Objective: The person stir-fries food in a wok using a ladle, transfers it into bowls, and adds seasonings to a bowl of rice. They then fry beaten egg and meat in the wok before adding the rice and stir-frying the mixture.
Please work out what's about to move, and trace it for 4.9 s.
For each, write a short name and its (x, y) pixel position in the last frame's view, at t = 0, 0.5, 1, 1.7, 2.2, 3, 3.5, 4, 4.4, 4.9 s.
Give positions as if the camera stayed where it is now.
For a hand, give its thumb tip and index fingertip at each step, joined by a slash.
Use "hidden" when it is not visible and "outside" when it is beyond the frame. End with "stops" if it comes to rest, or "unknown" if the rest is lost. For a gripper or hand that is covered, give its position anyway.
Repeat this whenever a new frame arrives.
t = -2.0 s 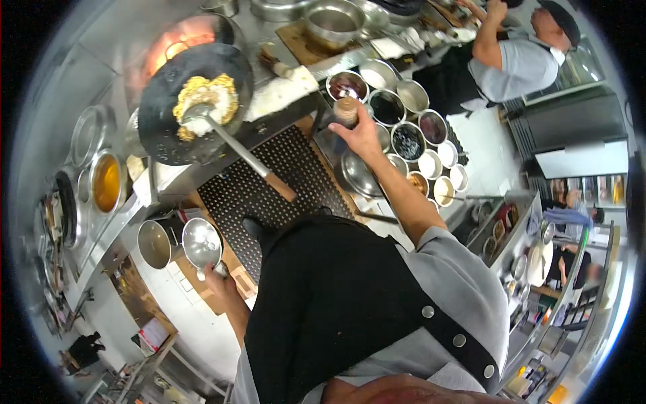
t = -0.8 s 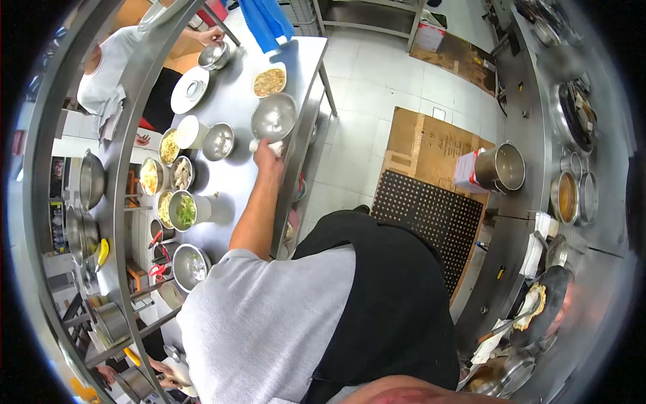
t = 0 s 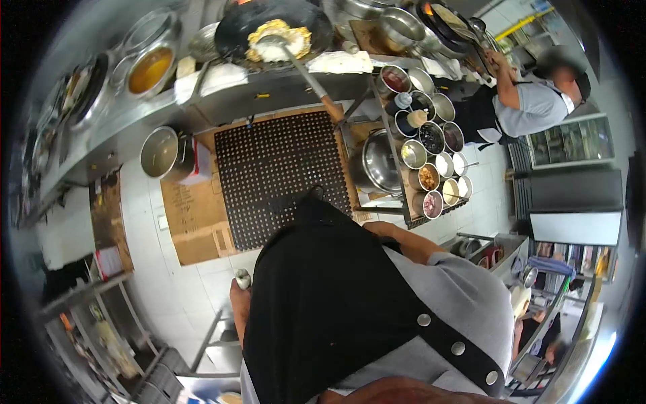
small white cloth: (242, 279) (238, 217) (213, 262) (203, 300) (193, 271) (269, 79) (253, 27) (252, 15) stops
wooden-handled steel ladle: (302, 74) (299, 61) (250, 51) (163, 156) (153, 137) (312, 31) outside outside outside outside
black wok: (275, 30) (275, 30) (275, 30) (275, 30) (275, 30) (275, 30) (266, 2) outside stops
left hand: (251, 280)/(245, 279) (249, 221)/(236, 216) (227, 263)/(220, 259) (208, 292)/(208, 297) (195, 265)/(193, 269) (254, 66)/(273, 73) (255, 19)/(256, 21) (255, 8)/(255, 12) stops
right hand: (362, 233)/(357, 232) (309, 83)/(313, 65) (259, 90)/(257, 86) (170, 163)/(171, 162) (166, 139)/(163, 144) (328, 46)/(321, 39) outside outside outside outside

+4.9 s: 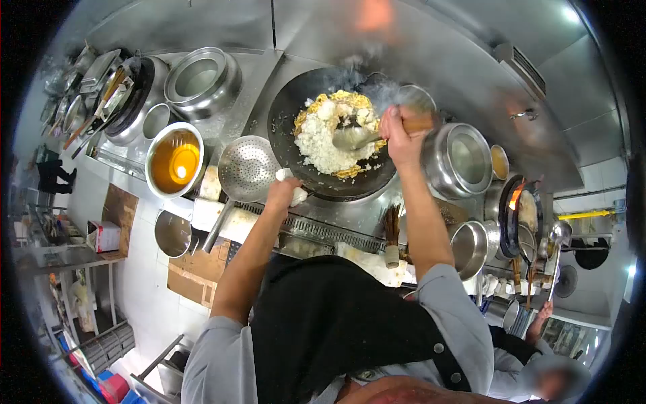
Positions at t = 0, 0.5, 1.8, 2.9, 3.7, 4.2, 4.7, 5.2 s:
wooden-handled steel ladle: (378, 133) (349, 136) (340, 172) (339, 127) (374, 124) (349, 125) (328, 171) (349, 160)
left hand: (297, 177)/(299, 177) (297, 176)/(297, 179) (299, 190)/(302, 188) (296, 176)/(298, 176) (297, 176)/(298, 176) (296, 175)/(298, 176) (301, 173)/(300, 176) (295, 187)/(296, 185)
right hand: (393, 107)/(393, 123) (361, 108)/(360, 125) (372, 133)/(365, 150) (364, 103)/(356, 119) (406, 99)/(397, 116) (380, 99)/(372, 112) (340, 144)/(340, 161) (383, 113)/(377, 127)

